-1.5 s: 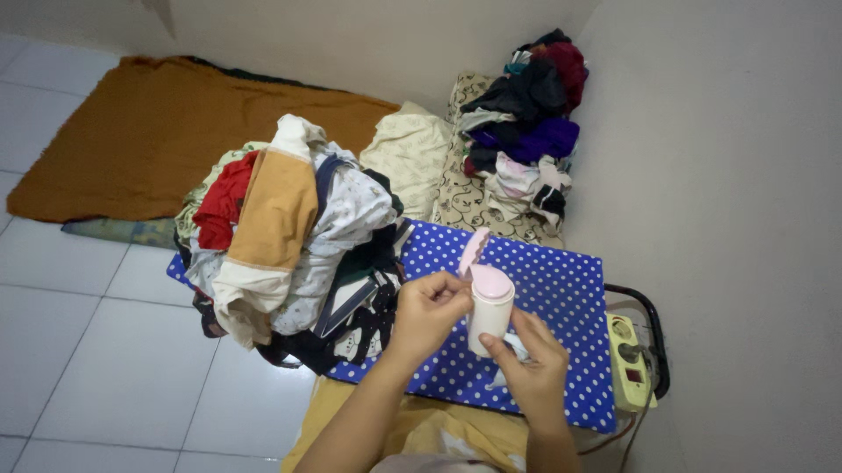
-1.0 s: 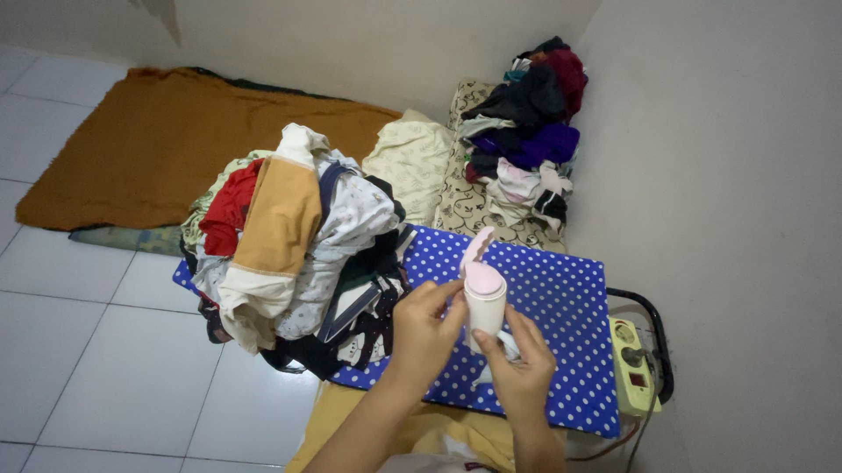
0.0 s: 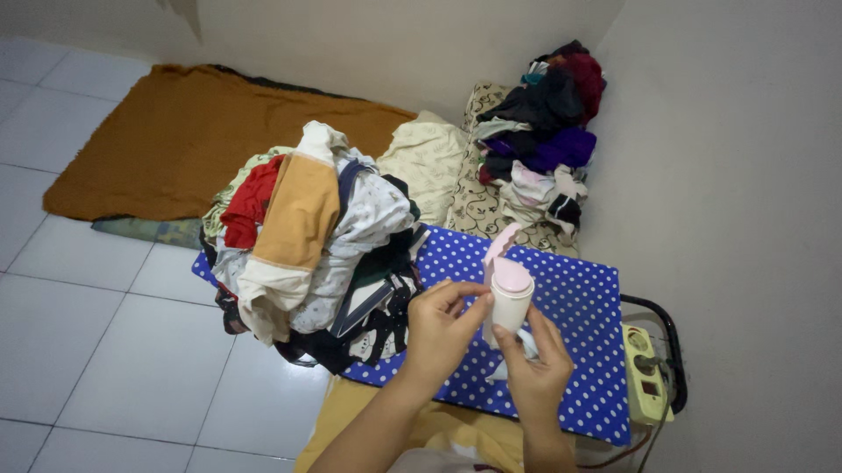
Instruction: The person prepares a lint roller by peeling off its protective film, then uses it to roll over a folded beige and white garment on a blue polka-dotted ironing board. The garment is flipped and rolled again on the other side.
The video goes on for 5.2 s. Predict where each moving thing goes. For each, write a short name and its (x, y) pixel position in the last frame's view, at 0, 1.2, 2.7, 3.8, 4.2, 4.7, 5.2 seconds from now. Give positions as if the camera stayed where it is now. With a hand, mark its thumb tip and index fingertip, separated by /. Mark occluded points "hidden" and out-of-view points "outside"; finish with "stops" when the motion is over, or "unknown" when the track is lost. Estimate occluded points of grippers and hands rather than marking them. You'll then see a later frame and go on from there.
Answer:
pink-handled lint roller: (508, 302) (517, 310) (526, 303) (515, 317) (520, 310) (527, 312) (529, 324)
white protective film: (521, 349) (510, 378) (524, 355) (516, 380) (515, 378) (528, 382) (536, 394)
left hand: (486, 299)/(486, 291) (497, 311)/(496, 298) (507, 309)/(503, 299) (491, 300)/(490, 301) (508, 302)/(505, 294) (486, 295)/(478, 298) (503, 320)/(503, 324)
right hand: (499, 329)/(524, 303) (503, 341)/(517, 312) (512, 332)/(537, 308) (516, 337)/(521, 314) (519, 329)/(522, 306) (546, 325)/(522, 314) (554, 338)/(516, 315)

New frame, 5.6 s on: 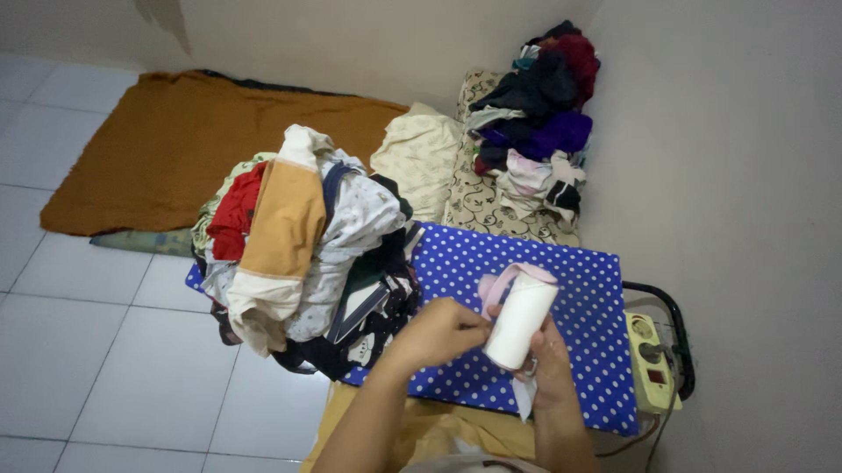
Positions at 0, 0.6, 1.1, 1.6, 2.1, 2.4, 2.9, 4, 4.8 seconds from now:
pink-handled lint roller: (520, 319) (468, 295) (467, 306) (449, 297) (435, 283) (440, 284) (437, 279) (477, 303) (486, 298)
white protective film: (524, 388) (490, 348) (516, 346) (524, 347) (525, 346) (528, 343) (536, 340) (523, 339) (517, 354)
left hand: (483, 334)/(486, 332) (480, 309)/(466, 279) (473, 303)/(469, 276) (431, 270)/(439, 261) (416, 254)/(425, 260) (419, 256)/(425, 275) (409, 245)/(415, 267) (489, 302)/(474, 277) (499, 323)/(479, 306)
right hand: (537, 332)/(520, 298) (462, 347)/(490, 308) (505, 323)/(505, 318) (520, 328)/(519, 327) (518, 330)/(517, 327) (528, 323)/(527, 323) (542, 328)/(541, 329) (494, 318)/(503, 293) (515, 310)/(511, 295)

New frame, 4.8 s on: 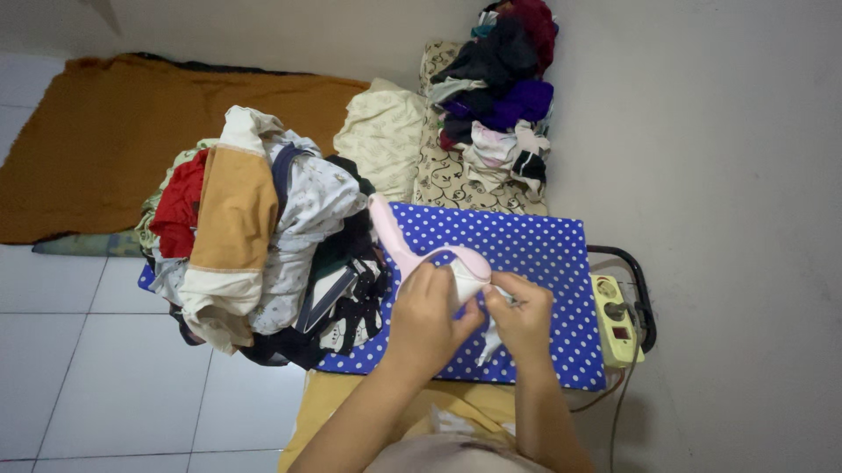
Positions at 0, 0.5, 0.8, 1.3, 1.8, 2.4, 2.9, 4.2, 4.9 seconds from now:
pink-handled lint roller: (458, 279) (464, 280) (467, 283) (465, 280) (450, 274) (455, 277) (444, 303) (433, 300) (437, 308)
white protective film: (493, 331) (494, 331) (495, 332) (499, 331) (501, 322) (489, 316) (507, 312) (486, 342) (495, 343)
left hand: (472, 303)/(451, 287) (470, 306)/(452, 292) (471, 309)/(453, 295) (472, 306)/(451, 282) (464, 294)/(430, 274) (469, 299)/(437, 280) (423, 291)/(443, 268) (397, 283)/(442, 263) (403, 294)/(452, 264)
right hand: (489, 287)/(484, 273) (491, 290)/(483, 285) (492, 291)/(482, 277) (502, 292)/(488, 280) (477, 296)/(487, 277) (487, 282)/(490, 280) (503, 289)/(503, 283) (469, 324)/(466, 312) (474, 313)/(477, 293)

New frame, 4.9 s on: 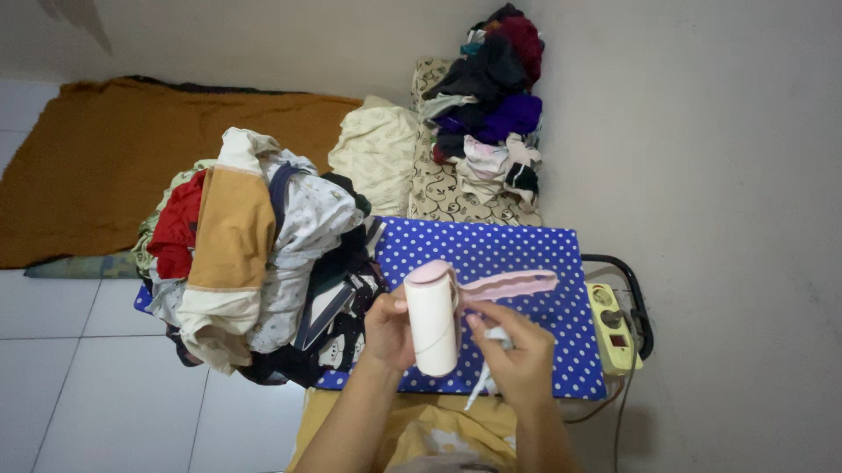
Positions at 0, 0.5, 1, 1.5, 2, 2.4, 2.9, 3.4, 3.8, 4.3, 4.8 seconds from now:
pink-handled lint roller: (434, 318) (449, 313) (468, 319) (492, 301) (492, 291) (482, 300) (467, 305) stops
white protective film: (492, 352) (489, 315) (507, 334) (522, 341) (518, 340) (512, 347) (466, 333) (440, 268) (418, 287) (411, 277) hidden
left hand: (400, 305)/(448, 274) (410, 309)/(452, 273) (433, 317)/(462, 287) (444, 305)/(452, 295) (430, 298)/(436, 289) (432, 287)/(439, 280) (449, 300)/(451, 295) (404, 283)/(402, 256) (408, 270)/(419, 257) (387, 249)/(409, 231) (416, 272)/(432, 229)
right hand: (471, 323)/(473, 302) (468, 301)/(473, 289) (489, 308)/(483, 279) (520, 287)/(522, 266) (518, 285)/(518, 271) (501, 296)/(509, 290) (461, 287)/(450, 273) (471, 225)/(458, 242) (427, 258)/(412, 272) (429, 285)/(416, 242) (461, 251)/(441, 227)

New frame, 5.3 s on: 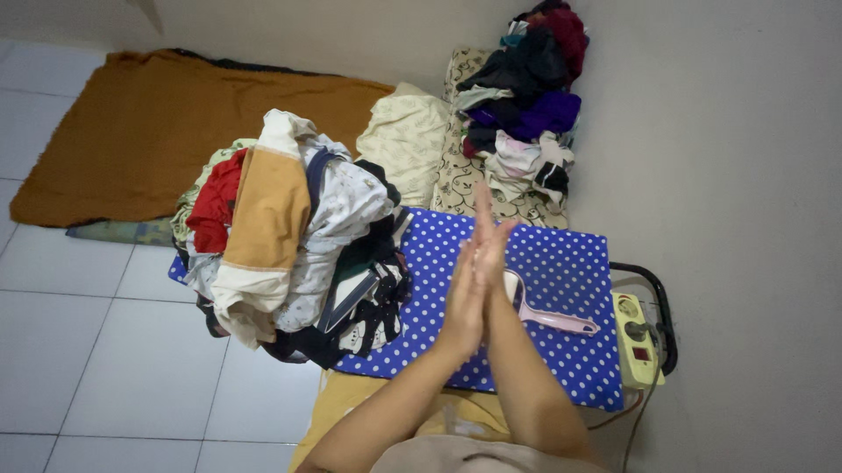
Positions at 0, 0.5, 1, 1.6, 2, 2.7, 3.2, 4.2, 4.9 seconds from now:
white protective film: hidden hidden hidden (467, 271) (465, 275) (454, 266) (447, 261) (443, 262) (429, 251)
left hand: (477, 273)/(473, 243) (391, 221)/(402, 201) (470, 291)/(484, 246) (416, 263)/(461, 234) (397, 258)/(452, 228) (388, 266)/(390, 230) (392, 260)/(400, 248) (434, 269)/(424, 257) (422, 256)/(419, 247)
right hand: (520, 223)/(482, 180) (452, 316)/(431, 260) (529, 218)/(504, 182) (532, 249)/(477, 206) (525, 244)/(478, 206) (465, 242)/(448, 247) (456, 232)/(440, 249) (451, 235)/(439, 224) (458, 242)/(427, 229)

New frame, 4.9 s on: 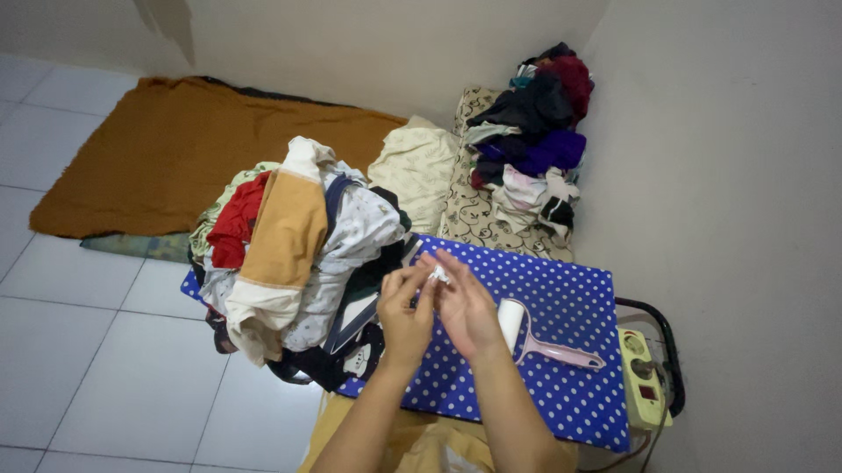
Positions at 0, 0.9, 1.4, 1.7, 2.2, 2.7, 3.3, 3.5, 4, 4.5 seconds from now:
white protective film: (439, 275) (420, 268) (488, 281) (527, 288) hidden hidden hidden hidden hidden hidden
beige and white garment: hidden (293, 226) (452, 242) (438, 281) (439, 277) (439, 279) (445, 300) (448, 269) (455, 278) (465, 293)
left hand: (432, 279)/(430, 270) (291, 269)/(282, 256) (411, 246)/(413, 228) (394, 262)/(381, 249) (442, 288)/(449, 280) (434, 277)/(432, 281) (459, 375)/(463, 371) (398, 294)/(387, 285) (451, 274)/(442, 248) (405, 252)/(400, 235)
right hand: (468, 266)/(438, 253) (419, 264)/(415, 263) (490, 275)/(487, 262) (527, 286)/(528, 276) (571, 336)/(564, 325) (610, 411)/(621, 407) (416, 251)/(409, 248) (436, 208)/(422, 206) (470, 235)/(454, 232) (485, 256)/(464, 258)

